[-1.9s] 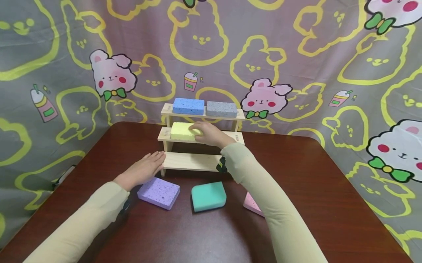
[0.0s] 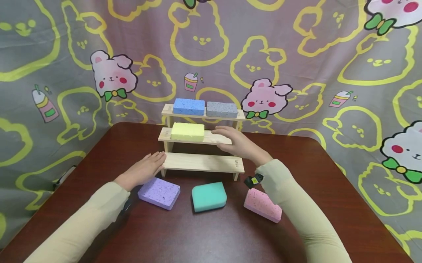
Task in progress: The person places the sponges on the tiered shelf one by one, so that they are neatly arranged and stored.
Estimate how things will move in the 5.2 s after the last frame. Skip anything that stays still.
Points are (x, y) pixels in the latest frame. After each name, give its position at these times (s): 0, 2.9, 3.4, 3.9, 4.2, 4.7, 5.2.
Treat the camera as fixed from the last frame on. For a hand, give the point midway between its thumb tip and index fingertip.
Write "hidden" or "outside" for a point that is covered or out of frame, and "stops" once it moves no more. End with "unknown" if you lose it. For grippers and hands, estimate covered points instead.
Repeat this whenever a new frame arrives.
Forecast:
pink sponge: (262, 205) (262, 203) (261, 199) (257, 192) (257, 189) (256, 179) (250, 168)
right hand: (214, 139) (260, 205) (260, 201) (259, 197) (260, 194) (259, 184) (253, 173)

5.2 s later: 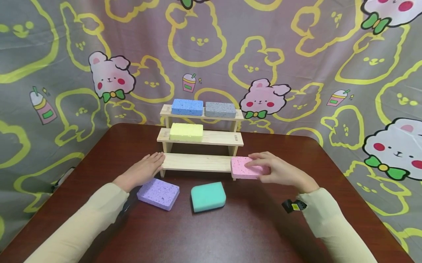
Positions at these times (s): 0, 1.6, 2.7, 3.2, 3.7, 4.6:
pink sponge: (249, 168) (226, 133) (221, 134) stops
right hand: (252, 173) (227, 139) (221, 137) (221, 137) (222, 137) (221, 143)

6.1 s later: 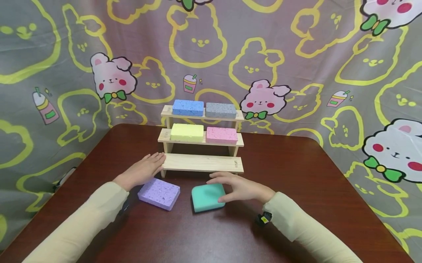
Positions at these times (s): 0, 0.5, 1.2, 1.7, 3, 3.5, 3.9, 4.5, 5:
teal sponge: (209, 197) (209, 197) (210, 197) (209, 198) (196, 178) (192, 164) (189, 158) (187, 158) (186, 158)
right hand: (213, 194) (212, 198) (214, 201) (214, 200) (202, 182) (196, 167) (194, 161) (191, 162) (189, 161)

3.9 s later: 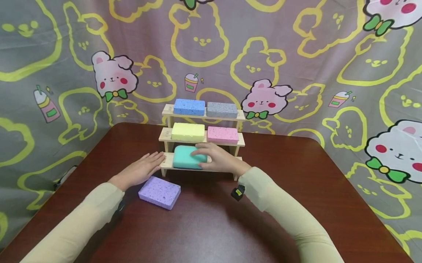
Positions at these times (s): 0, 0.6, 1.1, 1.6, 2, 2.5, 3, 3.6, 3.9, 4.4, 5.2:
purple sponge: (160, 192) (160, 192) (160, 192) (160, 192) (160, 192) (160, 192) (160, 192) (160, 193) (162, 195) (167, 199) (188, 193)
right hand: (194, 161) (192, 161) (189, 160) (190, 160) (190, 161) (182, 171) (171, 192) (170, 203) (172, 206) (177, 206) (197, 197)

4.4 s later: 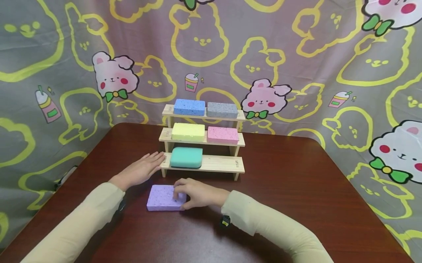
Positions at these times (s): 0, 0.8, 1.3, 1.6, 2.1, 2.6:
purple sponge: (167, 198) (188, 193) (204, 176) (213, 164) (222, 159) (222, 160)
right hand: (178, 206) (197, 196) (214, 182) (223, 171) (230, 165) (230, 165)

